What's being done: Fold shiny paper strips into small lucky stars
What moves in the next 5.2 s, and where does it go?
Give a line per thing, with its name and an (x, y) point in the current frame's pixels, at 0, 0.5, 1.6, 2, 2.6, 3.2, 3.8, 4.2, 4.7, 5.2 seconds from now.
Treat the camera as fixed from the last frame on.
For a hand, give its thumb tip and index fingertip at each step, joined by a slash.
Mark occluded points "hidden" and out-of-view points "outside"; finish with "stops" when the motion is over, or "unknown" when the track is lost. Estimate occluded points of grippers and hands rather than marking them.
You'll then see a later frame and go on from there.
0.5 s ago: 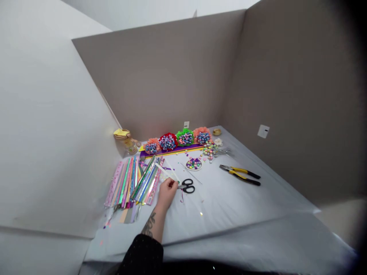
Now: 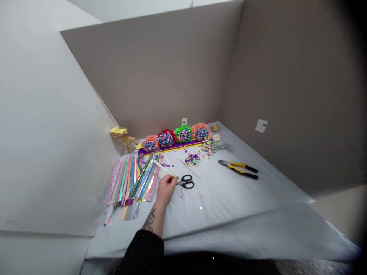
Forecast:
shiny green paper strip: (177, 178) (181, 162) (182, 164) (182, 168) (181, 167) (181, 167) (182, 169) (178, 165) (181, 166) (182, 167)
left hand: (176, 178)/(174, 183) (180, 163)/(179, 168) (181, 165)/(181, 168) (181, 167)/(181, 170) (179, 167)/(180, 170) (179, 167)/(183, 166) (180, 168)/(182, 172) (175, 166)/(177, 169) (179, 167)/(181, 170) (181, 168)/(180, 170)

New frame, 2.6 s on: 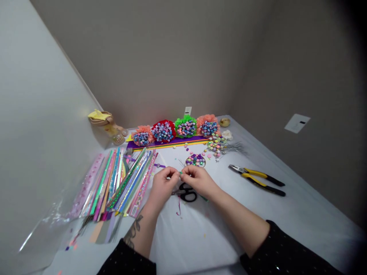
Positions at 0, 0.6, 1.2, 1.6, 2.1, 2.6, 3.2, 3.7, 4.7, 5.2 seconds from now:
right hand: (181, 176)/(184, 179) (181, 175)/(185, 178) (185, 176)/(186, 180) (187, 173)/(185, 174) (184, 173)/(185, 177) (185, 175)/(187, 179) (186, 182)/(187, 183) (184, 178)/(184, 181) stops

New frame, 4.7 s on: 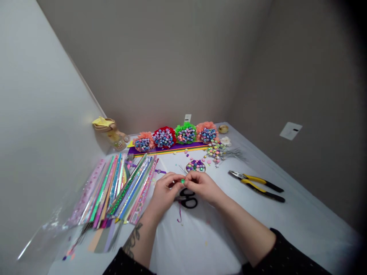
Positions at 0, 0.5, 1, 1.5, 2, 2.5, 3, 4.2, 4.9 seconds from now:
left hand: (181, 183)/(185, 180) (180, 182)/(182, 187) (181, 180)/(182, 184) (182, 180)/(182, 185) (180, 178)/(177, 187) (179, 181)/(178, 189) (182, 179)/(184, 185) (179, 178)/(182, 179) (180, 181)/(182, 184)
right hand: (184, 182)/(188, 186) (186, 181)/(186, 186) (186, 179)/(186, 181) (186, 180)/(187, 183) (186, 180)/(182, 179) (186, 181)/(181, 181) (187, 179)/(188, 184) (185, 179)/(187, 183) (186, 177)/(186, 179)

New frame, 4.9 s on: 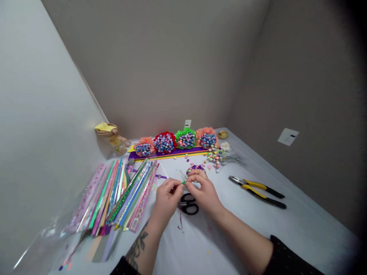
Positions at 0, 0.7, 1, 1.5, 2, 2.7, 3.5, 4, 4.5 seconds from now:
shiny green paper strip: (184, 183) (185, 184) (185, 188) (184, 191) (180, 183) (184, 184) (183, 185) (182, 187) (185, 185)
right hand: (187, 183)/(187, 184) (188, 183)/(188, 187) (188, 187)/(189, 190) (189, 190)/(187, 193) (190, 183)/(187, 183) (187, 185)/(186, 188) (186, 188)/(182, 183) (186, 187)/(181, 186) (188, 185)/(190, 190)

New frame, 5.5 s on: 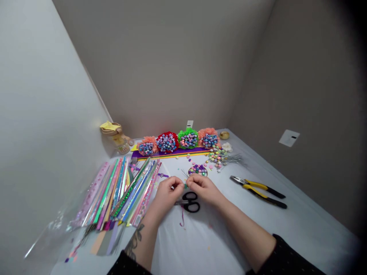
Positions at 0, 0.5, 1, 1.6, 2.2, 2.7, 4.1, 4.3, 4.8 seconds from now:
shiny green paper strip: (186, 186) (183, 183) (157, 170) (160, 171) (161, 172) (162, 172) (187, 183) stops
black-handled scissors: (186, 202) (186, 202) (186, 200) (179, 184) (179, 183) (181, 190) (186, 198) stops
left hand: (183, 185)/(184, 190) (182, 185)/(183, 190) (157, 170)/(156, 174) (161, 171)/(159, 175) (162, 172)/(161, 176) (162, 172)/(162, 176) (186, 184)/(186, 190) (187, 183)/(187, 190) (183, 184)/(185, 189)
right hand: (188, 183)/(189, 189) (190, 186)/(188, 191) (193, 205)/(194, 202) (183, 193)/(182, 187) (184, 192)/(183, 187) (187, 193)/(186, 193) (189, 183)/(191, 186) stops

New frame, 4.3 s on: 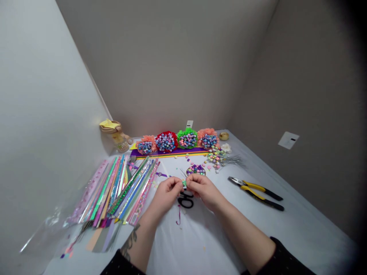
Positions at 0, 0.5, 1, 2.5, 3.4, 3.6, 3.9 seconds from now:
left hand: (184, 183)/(184, 190) (180, 183)/(182, 189) (181, 184)/(182, 188) (182, 182)/(182, 189) (180, 182)/(181, 188) (181, 183)/(183, 189) (182, 185)/(185, 181)

